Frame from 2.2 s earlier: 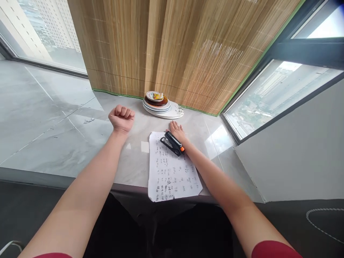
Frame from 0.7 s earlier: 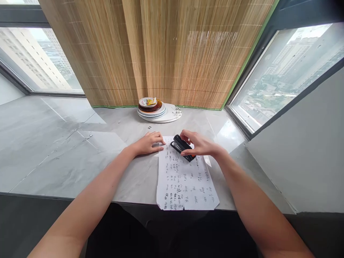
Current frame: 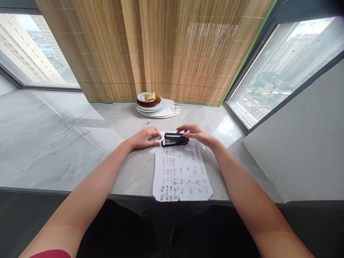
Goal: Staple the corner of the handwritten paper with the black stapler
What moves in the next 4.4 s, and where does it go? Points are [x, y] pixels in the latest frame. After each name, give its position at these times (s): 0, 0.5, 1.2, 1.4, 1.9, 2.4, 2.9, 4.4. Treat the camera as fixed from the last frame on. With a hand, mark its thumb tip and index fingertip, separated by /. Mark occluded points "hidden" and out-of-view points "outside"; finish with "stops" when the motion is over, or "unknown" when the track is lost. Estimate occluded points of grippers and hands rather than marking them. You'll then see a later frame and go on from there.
black stapler: [175, 140] [174, 139] [172, 128] [169, 130] [180, 132] [175, 145] [172, 147] [175, 143]
small strip of staples: hidden hidden hidden hidden hidden [160, 129] [163, 132] [196, 123]
left hand: [161, 144]/[161, 141] [151, 120]/[153, 124] [152, 116]/[158, 131] [152, 116]/[158, 129] [152, 128]/[154, 122] [162, 132]/[161, 124] [164, 135]/[161, 127] [149, 129]/[153, 126]
right hand: [182, 135]/[176, 132] [186, 135]/[177, 129] [175, 132]/[168, 128] [172, 135]/[165, 133] [180, 135]/[177, 130] [173, 140]/[165, 133] [167, 146]/[157, 141] [177, 147]/[176, 143]

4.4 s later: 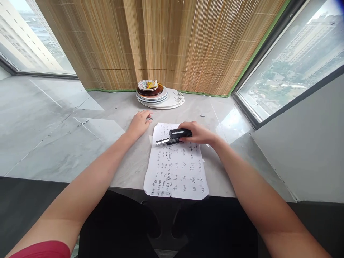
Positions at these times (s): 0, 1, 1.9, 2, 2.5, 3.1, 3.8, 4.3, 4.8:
black stapler: [178, 136] [180, 126] [180, 126] [180, 125] [175, 133] [200, 129] [153, 136] stops
handwritten paper sheet: [176, 163] [176, 163] [176, 163] [176, 163] [176, 163] [207, 158] [186, 161] stops
small strip of staples: [151, 118] [164, 115] hidden hidden hidden hidden hidden hidden hidden
left hand: [151, 121]/[154, 117] [162, 122]/[170, 116] [166, 131]/[169, 129] [165, 131]/[166, 129] [167, 134]/[166, 128] [150, 108]/[142, 118] [110, 96]/[114, 116] [135, 102]/[131, 115] [161, 128]/[167, 124]
right hand: [180, 140]/[179, 136] [181, 130]/[182, 127] [180, 130]/[180, 127] [180, 129]/[181, 126] [175, 136]/[173, 132] [201, 119]/[199, 123] [162, 118]/[154, 115] [174, 124]/[167, 115] [188, 114]/[180, 111]

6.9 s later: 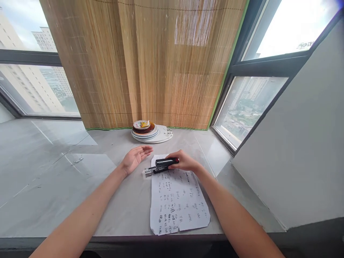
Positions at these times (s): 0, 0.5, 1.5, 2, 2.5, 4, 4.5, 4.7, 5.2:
black stapler: [164, 165] [157, 154] [169, 162] [159, 166] [159, 166] [168, 158] [169, 158] [169, 158] [165, 163]
small strip of staples: hidden hidden hidden [154, 158] [190, 144] hidden hidden hidden hidden
left hand: [144, 149]/[150, 147] [146, 149]/[153, 152] [146, 150]/[145, 147] [157, 159]/[153, 154] [141, 146]/[140, 149] [155, 160]/[158, 160] [157, 161]/[159, 160] stops
right hand: [168, 169]/[166, 163] [166, 159]/[157, 160] [173, 167]/[171, 161] [156, 162]/[155, 163] [183, 144]/[183, 146] [169, 160]/[167, 156] [170, 160]/[167, 156] [169, 160]/[167, 156] [163, 164]/[160, 161]

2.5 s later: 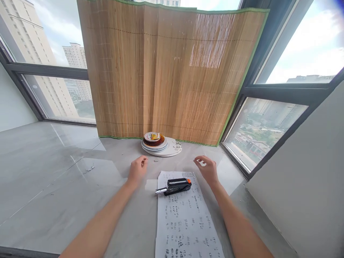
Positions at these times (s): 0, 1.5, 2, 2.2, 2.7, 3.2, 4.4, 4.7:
black stapler: [177, 186] [180, 176] [182, 177] [182, 177] [178, 182] [199, 166] [186, 180] [185, 180]
handwritten paper sheet: [185, 219] [185, 219] [185, 219] [185, 219] [185, 219] [181, 217] [172, 227] [172, 229]
left hand: [151, 159]/[150, 161] [165, 175]/[167, 175] [167, 177]/[169, 176] [165, 177]/[168, 176] [167, 177]/[167, 175] [162, 180]/[166, 180] [172, 194]/[184, 189] [173, 196]/[183, 187]
right hand: [194, 160]/[194, 162] [179, 176]/[177, 172] [179, 177]/[177, 172] [179, 176]/[176, 172] [173, 181]/[170, 177] [196, 165]/[196, 160] [184, 180]/[180, 175] [180, 178]/[176, 174]

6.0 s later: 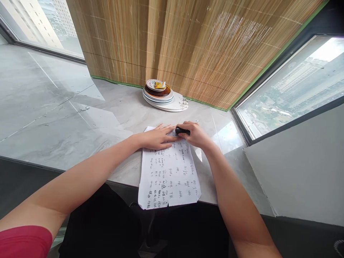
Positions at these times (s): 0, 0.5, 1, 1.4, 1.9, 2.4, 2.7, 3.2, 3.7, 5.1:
black stapler: [183, 132] [181, 132] [198, 125] [198, 125] [197, 125] [194, 125] [166, 135] [193, 142] [194, 145] [194, 145]
handwritten paper sheet: [169, 168] [169, 168] [166, 167] [164, 168] [162, 167] [160, 167] [160, 167] [190, 163] stops
left hand: [171, 146]/[182, 141] [171, 146]/[181, 142] [169, 144]/[177, 135] [169, 144]/[173, 138] [169, 142]/[173, 138] [169, 136]/[172, 133] [147, 109]/[148, 110] [145, 110]/[144, 110] [136, 104]/[131, 108] [155, 120]/[155, 123]
right hand: [180, 134]/[176, 132] [180, 135]/[173, 132] [193, 129]/[197, 129] [192, 129]/[196, 128] [191, 128]/[194, 127] [192, 127]/[196, 127] [170, 136]/[174, 138] [191, 137]/[196, 144] [195, 129]/[191, 128] [186, 129]/[182, 123]

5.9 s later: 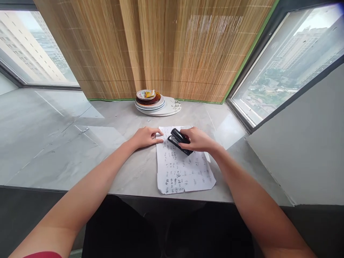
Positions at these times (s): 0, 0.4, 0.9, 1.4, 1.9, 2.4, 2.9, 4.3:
black stapler: [180, 141] [176, 135] stops
left hand: [163, 141]/[162, 137] [162, 141]/[163, 137] [159, 136]/[161, 136] [158, 133]/[161, 131] [158, 133]/[160, 129] [155, 130]/[157, 127] [154, 123]/[154, 125] [155, 114]/[155, 121]
right hand: [179, 144]/[184, 142] [177, 135]/[172, 132] [190, 127]/[197, 136] [192, 131]/[203, 133] [191, 136]/[202, 137] [190, 131]/[203, 137] [178, 140]/[185, 140] [176, 142]/[181, 141]

